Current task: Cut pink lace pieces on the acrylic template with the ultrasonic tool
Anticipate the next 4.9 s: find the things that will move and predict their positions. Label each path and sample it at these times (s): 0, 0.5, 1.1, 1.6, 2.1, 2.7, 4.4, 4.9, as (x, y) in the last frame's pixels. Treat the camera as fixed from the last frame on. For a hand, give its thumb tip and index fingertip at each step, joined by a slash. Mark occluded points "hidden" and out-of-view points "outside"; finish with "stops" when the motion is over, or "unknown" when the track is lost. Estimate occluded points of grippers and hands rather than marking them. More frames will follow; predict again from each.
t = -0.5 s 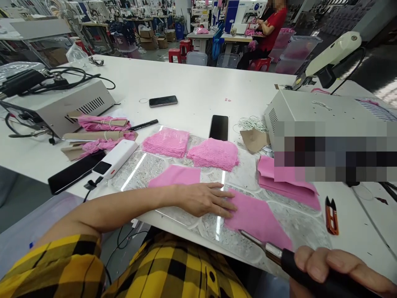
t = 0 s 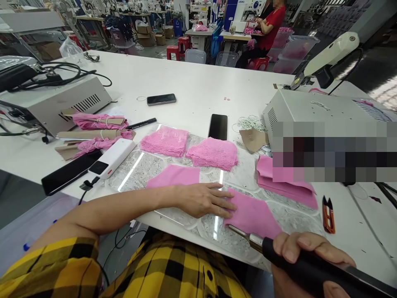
black-handled ultrasonic cutting tool: (295, 265) (293, 262) (290, 259) hidden hidden (231, 211) hidden hidden
left hand: (215, 212)/(231, 222) (216, 212)/(231, 222) (216, 214)/(230, 224) (193, 191)/(205, 195) (178, 209)/(190, 196) (179, 213)/(191, 196) (143, 198)/(159, 196) (141, 196)/(156, 198)
right hand: (326, 273)/(320, 257) (323, 273)/(317, 253) (313, 263)/(308, 251) unknown

